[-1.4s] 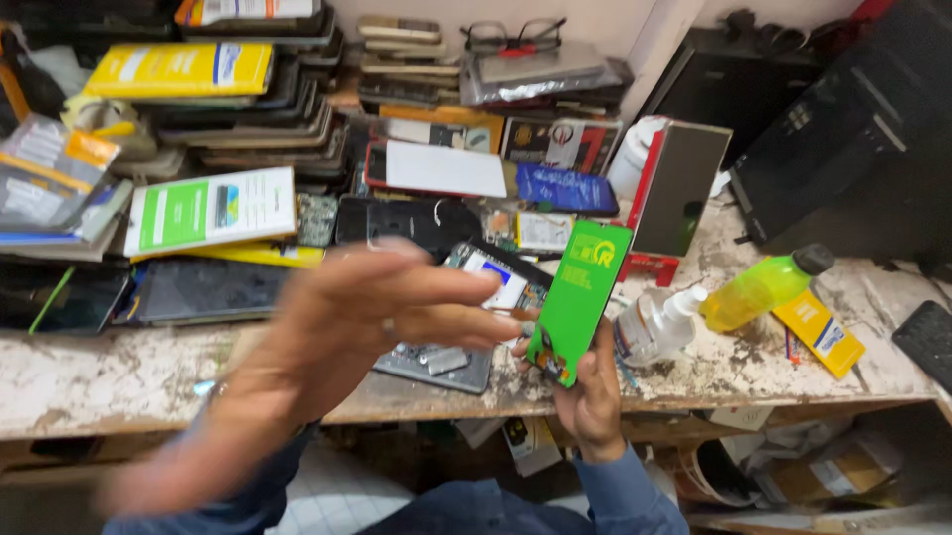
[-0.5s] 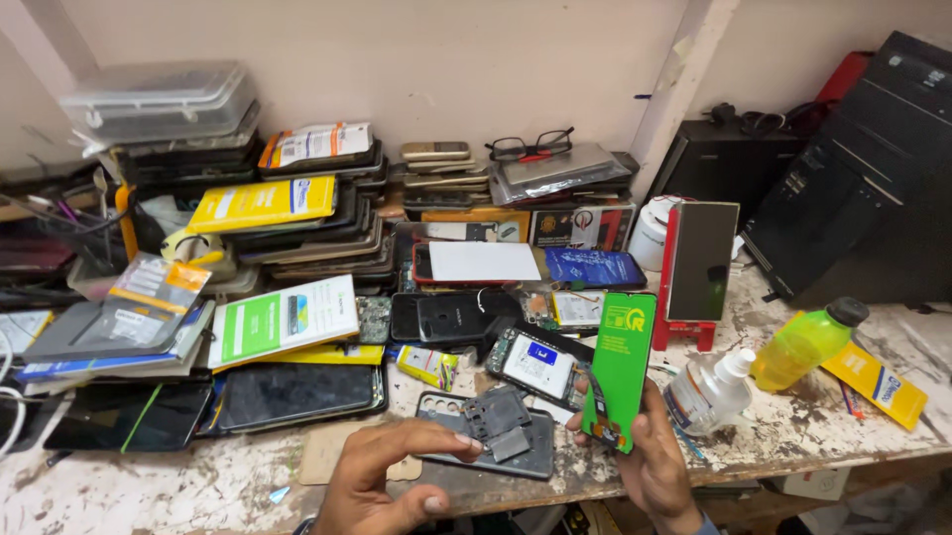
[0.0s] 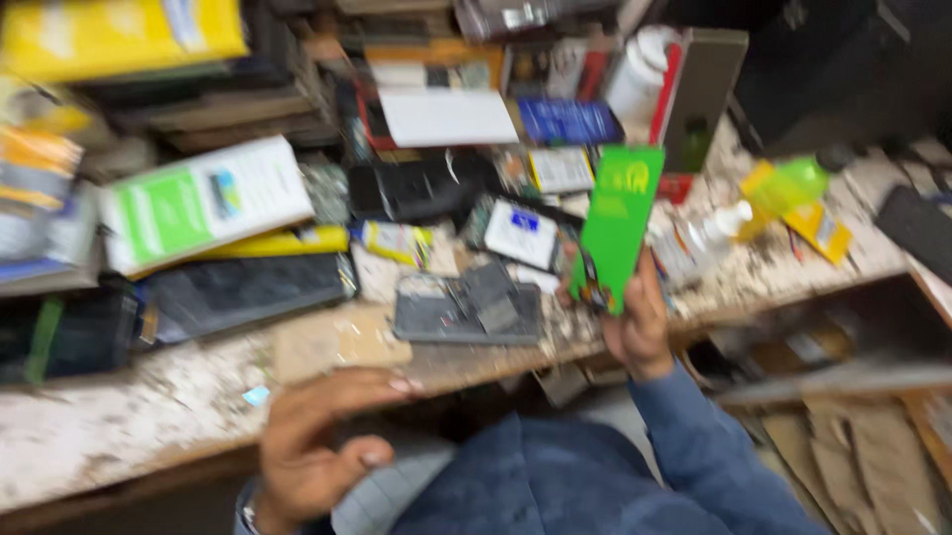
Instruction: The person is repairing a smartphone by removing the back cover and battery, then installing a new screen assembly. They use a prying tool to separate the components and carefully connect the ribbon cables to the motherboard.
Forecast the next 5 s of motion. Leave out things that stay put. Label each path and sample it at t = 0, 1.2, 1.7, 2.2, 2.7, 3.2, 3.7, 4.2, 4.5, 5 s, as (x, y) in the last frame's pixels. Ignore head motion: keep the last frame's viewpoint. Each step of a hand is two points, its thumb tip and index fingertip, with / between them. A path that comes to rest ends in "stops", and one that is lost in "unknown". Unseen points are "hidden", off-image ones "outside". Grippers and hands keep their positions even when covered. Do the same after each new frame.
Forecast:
green-backed replacement screen with orange ribbon cable: (617, 227) (701, 238) (685, 247) (681, 247) (684, 249) (690, 247) (657, 199) (620, 203) (608, 206) (596, 204)
opened black smartphone body with white battery: (524, 236) (524, 236) (535, 230) (529, 234) (537, 230) (485, 160) (484, 193) (486, 194) (495, 197) (500, 198)
left hand: (397, 452)/(398, 389) (511, 359)/(500, 351) (513, 263)/(546, 201) (512, 252)/(539, 216) (506, 262)/(545, 206) (463, 143)/(472, 131) (450, 191)/(469, 160) (452, 200)/(465, 157) (468, 210)/(477, 159) (482, 219)/(482, 162)
right hand: (639, 282)/(614, 230) (699, 338)/(639, 256) (681, 330)/(644, 258) (685, 327)/(646, 257) (690, 330)/(642, 261) (684, 323)/(666, 249) (618, 278)/(650, 221) (582, 290)/(619, 229) (573, 293)/(615, 229) (578, 282)/(622, 222)

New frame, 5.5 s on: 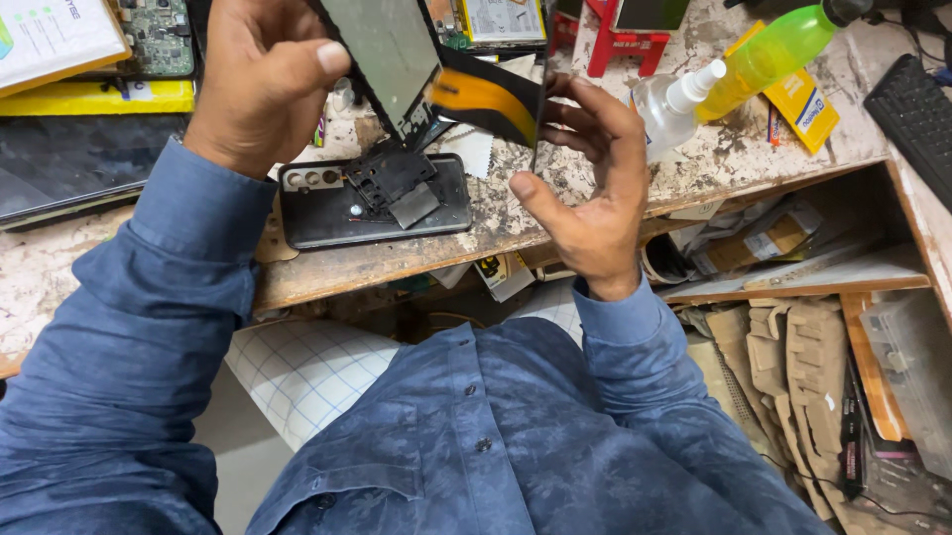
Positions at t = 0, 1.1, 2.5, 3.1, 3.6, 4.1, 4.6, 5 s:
green-backed replacement screen with orange ribbon cable: (544, 67) (532, 72) (530, 70) (526, 70) (541, 74) (533, 75) (525, 66) (494, 77)
opened black smartphone body with white battery: (381, 45) (391, 46) (390, 46) (395, 58) (399, 59) (407, 61) (408, 58) (389, 0)
left hand: (336, 55)/outside (375, 93)/outside (361, 74)/outside (371, 93)/outside (363, 85)/(369, 4) (375, 93)/(382, 10) (378, 88)/outside (384, 83)/outside
right hand: (510, 177)/(578, 94) (502, 194)/(576, 103) (501, 192)/(572, 108) (502, 199)/(562, 100) (517, 194)/(560, 99) (510, 183)/(565, 97) (503, 185)/(551, 98) (491, 185)/(530, 91)

